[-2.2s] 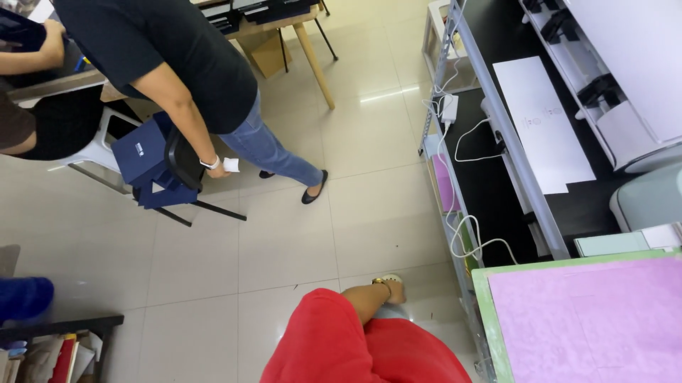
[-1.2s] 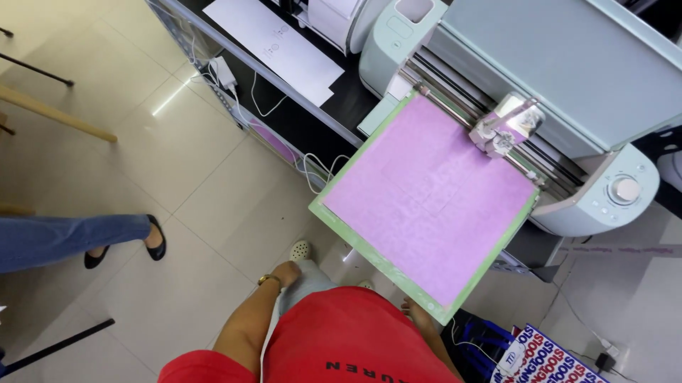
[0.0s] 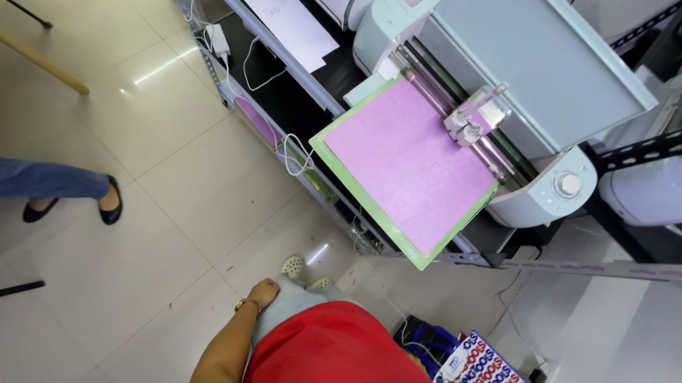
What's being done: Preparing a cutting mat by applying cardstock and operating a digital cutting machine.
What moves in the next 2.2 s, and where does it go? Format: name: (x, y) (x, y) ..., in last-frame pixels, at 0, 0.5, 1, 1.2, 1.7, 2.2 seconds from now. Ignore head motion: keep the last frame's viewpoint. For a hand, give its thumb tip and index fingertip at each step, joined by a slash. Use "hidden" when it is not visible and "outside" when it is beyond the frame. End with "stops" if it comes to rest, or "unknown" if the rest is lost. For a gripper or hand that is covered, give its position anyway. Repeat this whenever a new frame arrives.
left hand: (281, 284)/(278, 283) (289, 284)/(289, 284) (279, 289)/(282, 289) (279, 289)/(281, 286) (277, 285)/(289, 279) (385, 269)/(385, 258)

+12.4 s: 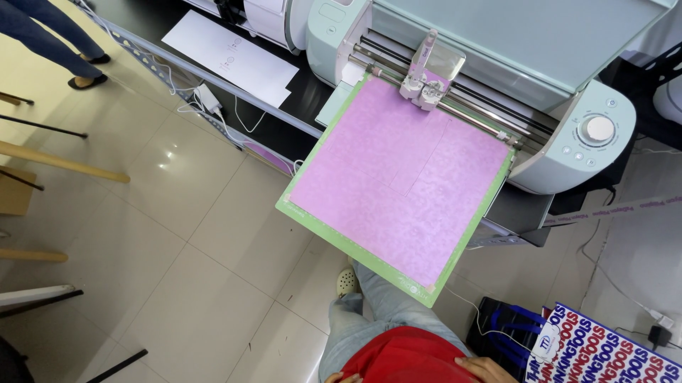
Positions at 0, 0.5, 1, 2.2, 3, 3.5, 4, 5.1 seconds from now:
right hand: outside/(456, 357) outside/(455, 357) outside/(453, 356) outside/(447, 358) outside/(440, 370) unknown

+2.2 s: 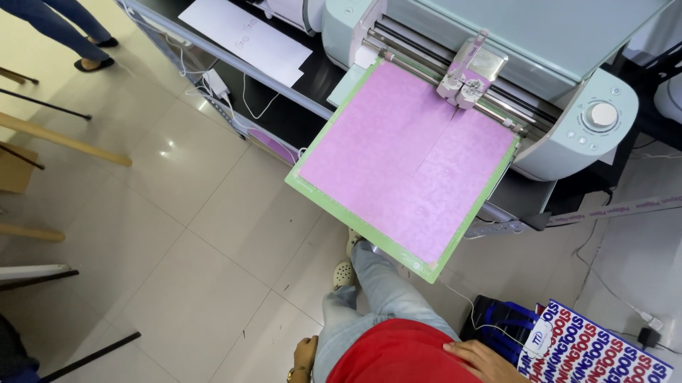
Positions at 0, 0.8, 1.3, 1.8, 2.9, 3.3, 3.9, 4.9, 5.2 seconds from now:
left hand: (317, 334)/(319, 345) (313, 347)/(320, 351) (312, 351)/(318, 356) (312, 351)/(318, 354) (308, 363)/(313, 366) (310, 353)/(314, 354) stops

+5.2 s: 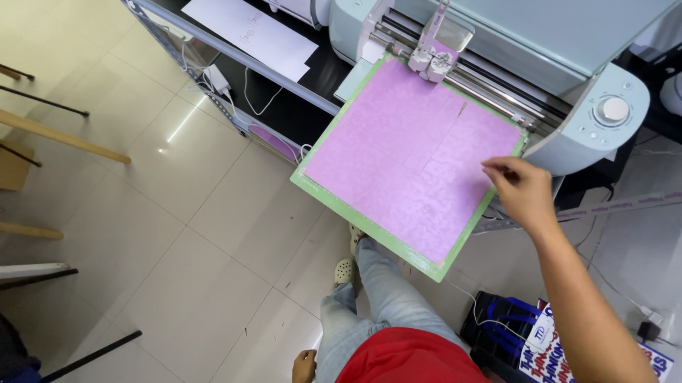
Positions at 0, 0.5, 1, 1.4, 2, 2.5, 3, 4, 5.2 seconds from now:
green cutting mat with pink cardstock: (410, 162) (410, 162) (410, 162) (405, 177) (386, 251) outside outside outside outside
left hand: (315, 347)/(319, 350) (313, 315)/(317, 317) (344, 200)/(353, 201) (339, 219)/(347, 217) (271, 199)/(307, 195) (414, 380)/(381, 360) outside outside outside
right hand: (486, 170)/(483, 164) (568, 224)/(558, 221) (548, 143)/(580, 119) (510, 207)/(527, 201) (443, 324)/(464, 310) outside outside outside outside

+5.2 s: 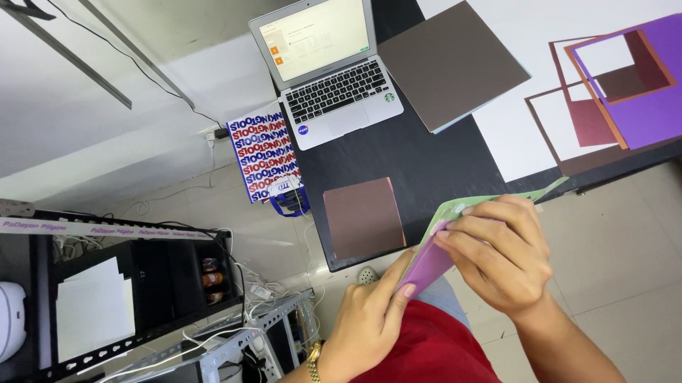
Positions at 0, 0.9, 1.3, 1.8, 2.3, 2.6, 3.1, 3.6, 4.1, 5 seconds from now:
green cutting mat with pink cardstock: (439, 253) (436, 256) (438, 254) (439, 251) (435, 249) (437, 256) (440, 241) (390, 211) stops
small piece of tape: hidden hidden hidden hidden hidden (438, 231) (478, 217) (644, 213) hidden hidden
left hand: (406, 285)/(415, 247) (405, 290)/(411, 249) (407, 289)/(416, 250) (408, 288)/(410, 247) (403, 285)/(410, 247) (405, 287)/(412, 249) (402, 279)/(400, 243) (336, 194)/(321, 179) (349, 196)/(336, 191) (346, 199)/(345, 196)
right hand: (439, 236)/(440, 234) (446, 236)/(446, 237) (443, 238)/(442, 237) (442, 232)/(448, 235) (434, 236)/(436, 238) (450, 234)/(448, 239) (490, 225)/(484, 226) (643, 216)/(644, 220) (582, 201)/(582, 199) (545, 205)/(545, 206)

